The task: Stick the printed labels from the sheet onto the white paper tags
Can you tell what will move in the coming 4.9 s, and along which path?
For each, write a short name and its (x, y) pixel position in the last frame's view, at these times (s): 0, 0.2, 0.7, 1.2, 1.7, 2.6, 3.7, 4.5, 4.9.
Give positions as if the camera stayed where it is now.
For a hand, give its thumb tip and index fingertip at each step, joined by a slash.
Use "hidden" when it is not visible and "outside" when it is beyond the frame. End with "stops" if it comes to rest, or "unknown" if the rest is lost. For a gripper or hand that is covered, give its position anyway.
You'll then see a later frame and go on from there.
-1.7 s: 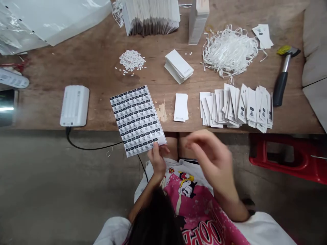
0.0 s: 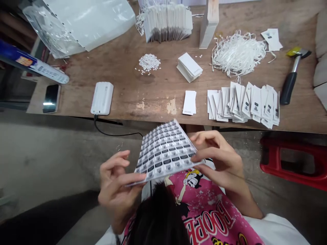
sheet of printed labels: (163, 151) (164, 190) (178, 158) (178, 153) (180, 140) (181, 137) (184, 142) (190, 149) (187, 151)
white paper tag: (189, 102) (189, 102) (189, 102) (189, 102) (189, 102) (189, 102) (189, 103) (259, 101) (259, 101)
small printed label: hidden hidden hidden hidden (191, 111) (189, 113) hidden (259, 106) (259, 106)
right hand: (193, 162)/(191, 162) (198, 182)/(192, 182) (186, 144)/(182, 141) (189, 144)/(183, 143) (193, 105)/(192, 104) (191, 104)/(188, 107) (193, 114)/(185, 106) (197, 139)/(191, 133) (193, 145)/(189, 142)

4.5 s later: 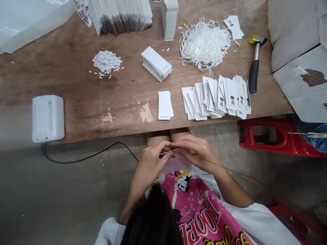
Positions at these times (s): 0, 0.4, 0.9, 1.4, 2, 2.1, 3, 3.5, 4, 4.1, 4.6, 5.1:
sheet of printed labels: (173, 163) (170, 165) (173, 155) (170, 145) (171, 144) (172, 144) (170, 147) (176, 151) (171, 156) (170, 156) (161, 161) (162, 164)
white paper tag: (164, 105) (164, 105) (164, 105) (164, 105) (164, 105) (164, 105) (171, 105) (224, 91) stops
small printed label: hidden hidden hidden (165, 113) (166, 114) (165, 114) (176, 107) (228, 97) stops
left hand: (173, 153)/(174, 145) (169, 155)/(171, 139) (165, 146)/(165, 125) (161, 138)/(165, 118) (160, 138)/(164, 116) (160, 138)/(164, 116) (160, 143)/(158, 125) (168, 144)/(173, 141) (171, 151)/(170, 136) (168, 151)/(168, 135) (167, 148)/(162, 132) (171, 153)/(168, 131)
right hand: (178, 150)/(170, 145) (176, 157)/(171, 154) (179, 141)/(176, 143) (164, 109)/(163, 111) (165, 109)/(162, 111) (166, 108)/(162, 110) (187, 112)/(176, 105) (221, 122)/(222, 106) (175, 142)/(169, 140) (174, 141)/(169, 142) (171, 147)/(164, 146) (171, 148)/(166, 150)

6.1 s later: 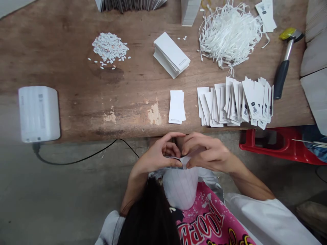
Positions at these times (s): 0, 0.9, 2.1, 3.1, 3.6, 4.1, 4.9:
sheet of printed labels: (180, 182) (180, 152) (179, 155) (181, 172) (184, 186) (179, 185) (176, 148)
white paper tag: (176, 107) (176, 107) (179, 104) (260, 101) stops
small printed label: (184, 161) (178, 117) (181, 110) (259, 110) stops
small printed label: hidden hidden hidden hidden (186, 160) (185, 159) (177, 117)
left hand: (184, 167)/(184, 135) (169, 142)/(176, 121) (167, 148)/(163, 124) (183, 162)/(183, 154) (184, 157)/(182, 155) (182, 155)/(180, 154) (175, 140)/(178, 123)
right hand: (193, 162)/(189, 168) (180, 112)/(174, 115) (188, 124)/(179, 115) (191, 159)/(185, 158) (194, 160)/(188, 160) (193, 168)/(186, 171) (180, 112)/(177, 116)

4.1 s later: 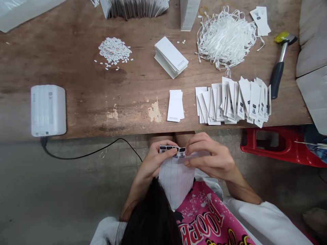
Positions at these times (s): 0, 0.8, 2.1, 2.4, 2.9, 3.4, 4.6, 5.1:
sheet of printed labels: (176, 177) (175, 145) (176, 139) (177, 139) (177, 139) (176, 140) (176, 138) (172, 149)
small printed label: (181, 152) (176, 115) (179, 110) (175, 116) (175, 116) (175, 117) hidden (184, 108)
left hand: (180, 150)/(178, 149) (174, 137)/(177, 120) (171, 136)/(174, 118) (172, 137)/(174, 118) (171, 137)/(174, 119) (172, 137)/(174, 119) (171, 138)/(173, 119) (167, 143)/(162, 124)
right hand: (190, 160)/(183, 163) (178, 109)/(176, 113) (183, 109)/(175, 107) (175, 110)/(170, 114) (177, 111)/(171, 115) (177, 111)/(170, 116) (178, 116)/(172, 108) (188, 118)/(182, 109)

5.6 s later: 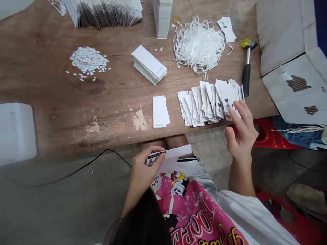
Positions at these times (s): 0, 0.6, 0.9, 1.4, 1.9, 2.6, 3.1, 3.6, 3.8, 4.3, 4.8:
sheet of printed labels: (169, 159) (161, 174) (159, 174) (158, 177) (162, 176) (160, 178) (158, 174) (163, 147) (164, 146) (164, 146) (165, 143)
small printed label: hidden (170, 160) (166, 162) (164, 161) (163, 158) (163, 162) (160, 139) (158, 121) (158, 121) (159, 121) (158, 118)
left hand: (163, 153)/(163, 152) (167, 154)/(166, 157) (167, 152)/(167, 149) (167, 151)/(166, 144) (166, 149)/(163, 143) (169, 154)/(168, 146) (162, 148)/(160, 141) (156, 140)/(161, 127) (156, 140)/(160, 127) (156, 140)/(160, 125) (156, 141)/(160, 124)
right hand: (223, 126)/(226, 110) (172, 161)/(168, 155) (171, 159)/(163, 159) (170, 158)/(164, 160) (169, 157)/(163, 157) (167, 163)/(162, 162) (170, 160)/(170, 164) (158, 115)/(158, 120) (159, 115)/(159, 120) (159, 115)/(160, 121) (167, 113)/(157, 105)

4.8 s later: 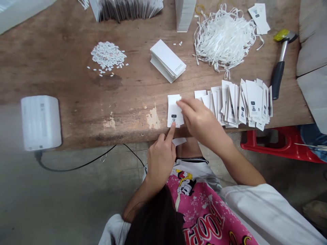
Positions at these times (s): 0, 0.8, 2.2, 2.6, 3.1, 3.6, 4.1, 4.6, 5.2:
sheet of printed labels: (177, 144) (178, 158) (173, 177) (176, 173) (179, 148) (180, 146) (179, 146) (174, 149) (175, 155)
white paper tag: (174, 111) (258, 96) (259, 102) (259, 102) (259, 102) (259, 102) (259, 102) (259, 102) hidden
white paper tag: hidden (173, 112) (173, 112) (173, 112) (173, 112) (173, 112) (173, 112) (174, 112) (265, 103)
small printed label: (174, 118) (265, 105) (258, 108) (258, 108) (258, 108) (258, 108) (258, 108) (258, 108) hidden
small printed label: hidden hidden hidden (183, 165) (176, 123) (174, 121) (173, 119) (174, 117) (268, 109)
left hand: (169, 141)/(173, 124) (174, 150)/(172, 150) (181, 160)/(177, 161) (183, 157)/(181, 162) (170, 140)/(173, 125) (169, 139)/(173, 125) (169, 140)/(171, 124) (168, 140)/(169, 126) (172, 149)/(173, 148)
right hand: (183, 114)/(173, 105) (258, 123)/(267, 110) (190, 170)/(177, 171) (188, 170)/(186, 171) (177, 116)/(174, 120) (175, 116)/(172, 122) (181, 114)/(169, 102) (175, 128)/(171, 120) (263, 122)/(273, 113)

